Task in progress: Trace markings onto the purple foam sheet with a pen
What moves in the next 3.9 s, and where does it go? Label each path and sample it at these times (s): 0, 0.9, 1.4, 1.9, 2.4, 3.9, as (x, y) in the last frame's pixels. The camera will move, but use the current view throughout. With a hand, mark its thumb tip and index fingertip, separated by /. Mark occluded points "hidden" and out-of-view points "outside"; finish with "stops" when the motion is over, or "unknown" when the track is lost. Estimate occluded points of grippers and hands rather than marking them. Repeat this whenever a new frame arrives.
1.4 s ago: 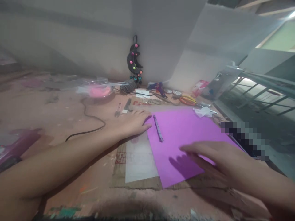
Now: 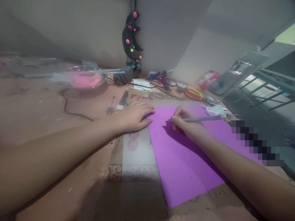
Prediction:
grey pen: (194, 120) (191, 112) (191, 112) (196, 110) (193, 116) (175, 122)
left hand: (152, 120)/(155, 114) (152, 119)/(154, 114) (151, 120)/(154, 114) (144, 106)/(145, 104) unknown
right hand: (167, 116)/(176, 120) (171, 112)/(178, 115) (171, 111)/(178, 114) (174, 106)/(178, 111) (177, 102)/(173, 106) (171, 118)/(171, 117)

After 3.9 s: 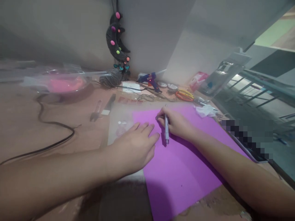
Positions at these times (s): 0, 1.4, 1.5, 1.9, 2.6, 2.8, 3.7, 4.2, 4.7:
grey pen: (166, 125) (199, 110) (197, 120) (172, 136) (171, 138) stops
small grey eraser: (157, 118) (166, 112) stops
left hand: (152, 144)/(155, 138) (137, 121)/(140, 121) stops
right hand: (161, 121)/(161, 120) (173, 100)/(166, 109) (159, 116)/(157, 122) (141, 139)/(153, 139) (139, 142)/(151, 142) (139, 140)/(152, 141) (137, 143)/(151, 142) (137, 143)/(151, 142) (141, 142)/(152, 142)

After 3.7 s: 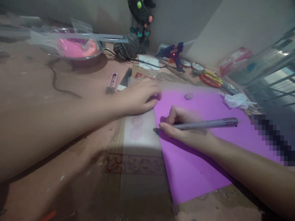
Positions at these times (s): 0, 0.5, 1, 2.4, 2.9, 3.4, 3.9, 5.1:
grey pen: (199, 125) (199, 125) (201, 125) (204, 123) (206, 120) (207, 109) (216, 138) (185, 152)
small grey eraser: (189, 96) (189, 96) (189, 96) (189, 96) (189, 96) (188, 96) (180, 120) (162, 128)
left hand: (156, 100)/(158, 101) (156, 100)/(158, 102) (156, 101)/(158, 102) (157, 101)/(158, 103) (157, 101)/(158, 103) (158, 105)/(158, 103) (159, 105)/(164, 104) (158, 105)/(162, 104)
right hand: (158, 125)/(173, 126) (158, 125)/(173, 126) (162, 124)/(175, 127) (165, 123)/(178, 125) (167, 121)/(181, 123) (190, 93)/(185, 92) (173, 125)/(174, 120) (170, 129)/(169, 132)

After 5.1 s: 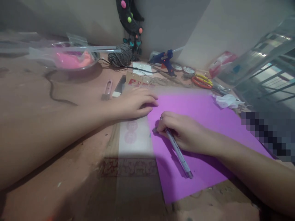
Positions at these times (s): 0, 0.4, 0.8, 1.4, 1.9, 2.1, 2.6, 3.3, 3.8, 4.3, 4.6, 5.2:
grey pen: (178, 152) (177, 154) (177, 153) (197, 113) (239, 110) (197, 111) (191, 119) (186, 118) (186, 118) (189, 117) (190, 116) (191, 114)
small grey eraser: (156, 130) (156, 129) (156, 127) (179, 94) stops
right hand: (164, 130)/(163, 134) (162, 131)/(164, 136) (164, 130)/(161, 136) (178, 101)/(182, 100) (181, 102)/(170, 118) (171, 105)/(154, 111) (155, 121)/(165, 121) (153, 123)/(166, 125) (155, 121)/(167, 124) (158, 121)/(171, 123) (159, 120)/(172, 122) (162, 119)/(174, 121)

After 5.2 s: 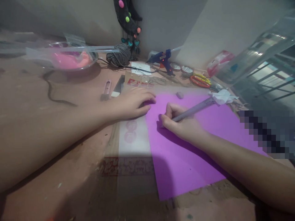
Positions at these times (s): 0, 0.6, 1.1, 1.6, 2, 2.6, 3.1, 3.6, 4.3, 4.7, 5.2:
grey pen: (190, 112) (203, 103) (211, 114) (189, 142) (198, 140) (195, 133) (224, 93) (198, 96) stops
small grey eraser: (180, 95) (180, 95) (169, 111) (159, 126) (163, 128) (165, 119) (183, 94) hidden hidden hidden hidden
right hand: (161, 118)/(173, 120) (184, 89)/(180, 90) (171, 107)/(166, 109) (162, 128)/(159, 131) (164, 130)/(161, 133) (169, 121)/(165, 120) (188, 85)/(183, 93) (171, 96)/(180, 99) (171, 96)/(179, 99) (172, 98)/(181, 101) (172, 99)/(181, 102)

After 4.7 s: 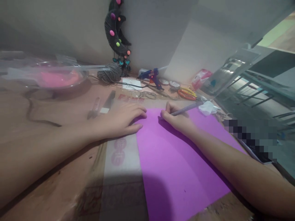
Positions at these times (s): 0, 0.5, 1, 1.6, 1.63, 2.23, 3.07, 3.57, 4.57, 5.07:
grey pen: (183, 110) (183, 111) (185, 112) (185, 114) (185, 114) (185, 119) (237, 113) (181, 113) (182, 143) (183, 141)
small grey eraser: hidden hidden hidden hidden hidden (172, 108) (172, 108) (172, 109) (159, 131) (156, 133)
left hand: (141, 125)/(145, 119) (141, 125)/(145, 119) (141, 125)/(145, 119) (142, 125)/(145, 119) (142, 125)/(145, 119) (141, 125)/(145, 119) (141, 124)/(145, 119) (141, 124)/(144, 109) (140, 125)/(144, 107) (141, 126)/(143, 112)
right hand: (161, 112)/(170, 115) (162, 113)/(170, 115) (162, 113)/(170, 116) (162, 116)/(172, 119) (162, 116)/(172, 119) (159, 122)/(170, 124) (181, 99)/(179, 101) (171, 110)/(173, 109) (163, 132)/(160, 131) (158, 137)/(158, 134)

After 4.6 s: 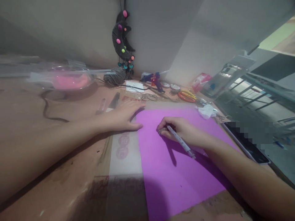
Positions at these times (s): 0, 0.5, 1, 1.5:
grey pen: (180, 141) (181, 139) (178, 138) (175, 130)
small grey eraser: (159, 130) (156, 132) (156, 128) (158, 119)
purple foam sheet: (183, 155) (183, 151) stops
left hand: (141, 125)/(146, 107) (142, 125)/(145, 112) stops
right hand: (163, 131)/(160, 130) (158, 135)/(158, 132) (160, 129)/(159, 128) (160, 124)/(160, 123)

